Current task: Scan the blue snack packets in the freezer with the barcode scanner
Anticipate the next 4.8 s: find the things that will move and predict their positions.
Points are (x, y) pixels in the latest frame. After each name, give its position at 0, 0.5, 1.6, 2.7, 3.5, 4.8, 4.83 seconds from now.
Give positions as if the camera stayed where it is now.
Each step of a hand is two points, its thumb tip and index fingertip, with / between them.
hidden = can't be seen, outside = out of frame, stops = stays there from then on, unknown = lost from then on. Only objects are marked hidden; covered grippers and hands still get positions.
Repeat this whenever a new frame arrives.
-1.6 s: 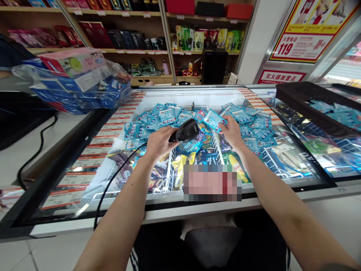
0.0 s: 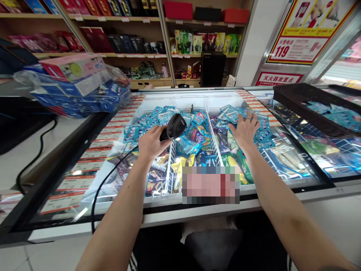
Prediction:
black barcode scanner: (174, 128) (168, 126) (171, 129) (187, 134) stops
blue snack packet: hidden (191, 132) (196, 130) (209, 119) stops
left hand: (170, 138)/(168, 129) (167, 136)/(162, 128) (168, 139)/(165, 130) (182, 142)/(180, 133) stops
right hand: (230, 123)/(238, 116) (202, 134)/(202, 122) (206, 133)/(200, 129) (216, 124)/(218, 118) stops

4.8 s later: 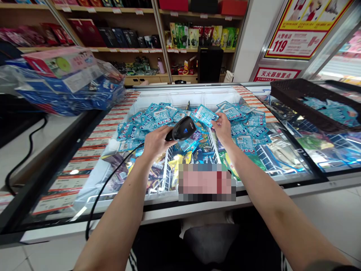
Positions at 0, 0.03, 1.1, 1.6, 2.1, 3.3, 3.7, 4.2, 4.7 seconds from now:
black barcode scanner: (182, 129) (182, 130) (173, 125) (168, 123) (172, 126) (180, 131) stops
blue snack packet: (205, 116) (205, 116) (216, 117) (216, 116) (216, 116) hidden hidden hidden hidden
blue snack packet: hidden hidden (187, 129) (187, 129) (193, 128) (205, 118) (205, 118) (212, 116) (215, 116)
left hand: (176, 139)/(175, 131) (176, 139)/(175, 130) (170, 136)/(166, 127) (167, 134)/(161, 125) (170, 136)/(165, 127) (175, 140)/(173, 130) stops
right hand: (212, 120)/(214, 115) (212, 120)/(214, 115) (211, 124)/(211, 124) (197, 137)/(193, 132) (198, 134)/(199, 124) (212, 121)/(214, 116) (212, 121)/(214, 116) (217, 119)/(219, 112) (213, 124)/(212, 122)

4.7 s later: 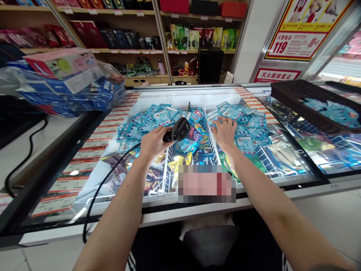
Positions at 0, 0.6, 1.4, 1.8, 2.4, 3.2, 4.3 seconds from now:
black barcode scanner: (178, 131) (171, 128) (158, 124) (147, 132) (148, 134) (167, 132) (179, 132)
blue snack packet: hidden hidden hidden (173, 118) (173, 124) (196, 118) (202, 119)
left hand: (174, 139)/(173, 130) (168, 138)/(165, 129) (155, 135)/(151, 126) (143, 143)/(140, 132) (144, 144)/(142, 135) (162, 142)/(160, 133) (174, 139)/(171, 132)
right hand: (213, 126)/(212, 123) (217, 125)/(214, 121) (194, 125)/(192, 120) (180, 129)/(177, 115) (179, 130)/(179, 127) (204, 119)/(205, 114) (210, 122)/(211, 120)

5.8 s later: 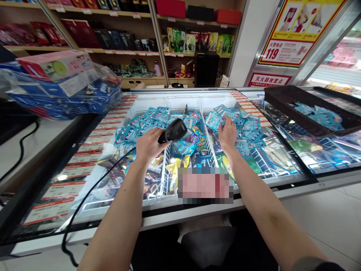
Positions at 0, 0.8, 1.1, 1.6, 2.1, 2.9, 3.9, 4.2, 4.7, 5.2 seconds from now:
black barcode scanner: (173, 132) (170, 129) (170, 129) (171, 131) (174, 131) (177, 134) (179, 136) (174, 133) (172, 131) (171, 131)
blue snack packet: hidden (190, 136) (191, 136) (195, 132) (200, 123) (206, 127) (205, 123) (214, 122) stops
left hand: (170, 140)/(167, 133) (167, 139)/(163, 132) (167, 140)/(163, 132) (168, 140)/(164, 133) (171, 141)/(167, 135) (173, 143)/(170, 136) (174, 145)/(172, 138) (171, 142)/(168, 134) (171, 140)/(165, 133) (169, 140)/(165, 133)
right hand: (222, 125)/(224, 117) (198, 137)/(196, 137) (196, 137)/(202, 130) (201, 133)/(205, 130) (208, 125)/(210, 124) (209, 127)/(208, 118) (211, 125)/(209, 118) (220, 122)/(217, 117) (203, 133)/(207, 127) (207, 130)/(207, 124)

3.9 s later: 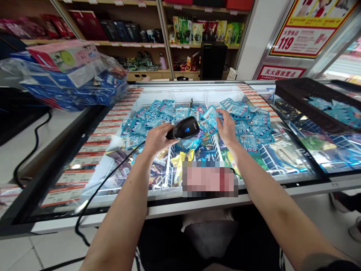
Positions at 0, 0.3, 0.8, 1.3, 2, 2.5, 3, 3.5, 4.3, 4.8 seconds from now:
black barcode scanner: (184, 129) (179, 125) (177, 123) (177, 123) (175, 123) (176, 123) (175, 122) (177, 124) stops
blue snack packet: (212, 116) (221, 115) (220, 112) (220, 112) hidden hidden hidden hidden hidden hidden
blue snack packet: hidden hidden hidden hidden (198, 122) (200, 122) (198, 120) (200, 119) (206, 121) (203, 114)
left hand: (179, 137)/(177, 131) (176, 134)/(173, 126) (176, 133)/(170, 125) (174, 132)/(170, 125) (173, 132)/(169, 125) (174, 133)/(169, 125) (172, 132)/(167, 124) (174, 134)/(170, 126) (178, 135)/(174, 128) (177, 133)/(171, 127)
right hand: (217, 117)/(215, 111) (227, 115)/(224, 110) (208, 126)/(213, 120) (213, 123)/(213, 117) (199, 131)/(198, 126) (201, 126)/(201, 119) (202, 127)/(203, 112) (206, 124)/(207, 113) (212, 120)/(212, 117) (209, 116)/(209, 115)

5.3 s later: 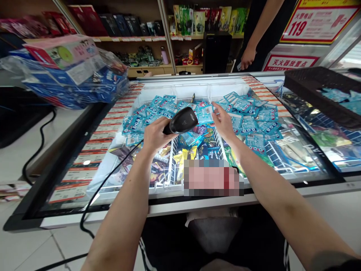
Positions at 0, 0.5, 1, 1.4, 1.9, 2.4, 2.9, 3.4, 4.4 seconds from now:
black barcode scanner: (182, 121) (185, 124) (185, 124) (174, 117) (172, 116) (171, 116) (170, 115) (173, 124) (176, 125)
blue snack packet: (204, 114) (206, 112) (206, 112) (216, 106) (239, 110) hidden hidden hidden hidden
blue snack packet: hidden hidden hidden hidden hidden hidden (193, 123) (196, 125) (205, 115)
left hand: (180, 132)/(174, 125) (181, 134)/(177, 127) (182, 134)/(177, 127) (174, 128)/(167, 121) (173, 126)/(165, 120) (170, 126)/(164, 120) (168, 126)/(162, 120) (168, 134)/(166, 126) (172, 134)/(169, 126)
right hand: (214, 113)/(212, 105) (213, 114)/(214, 112) (213, 114)/(213, 113) (226, 106)/(227, 98) (233, 107)/(241, 104) (222, 116)/(221, 113) (195, 141)/(187, 128) (202, 126)/(201, 123) (215, 114)/(214, 109)

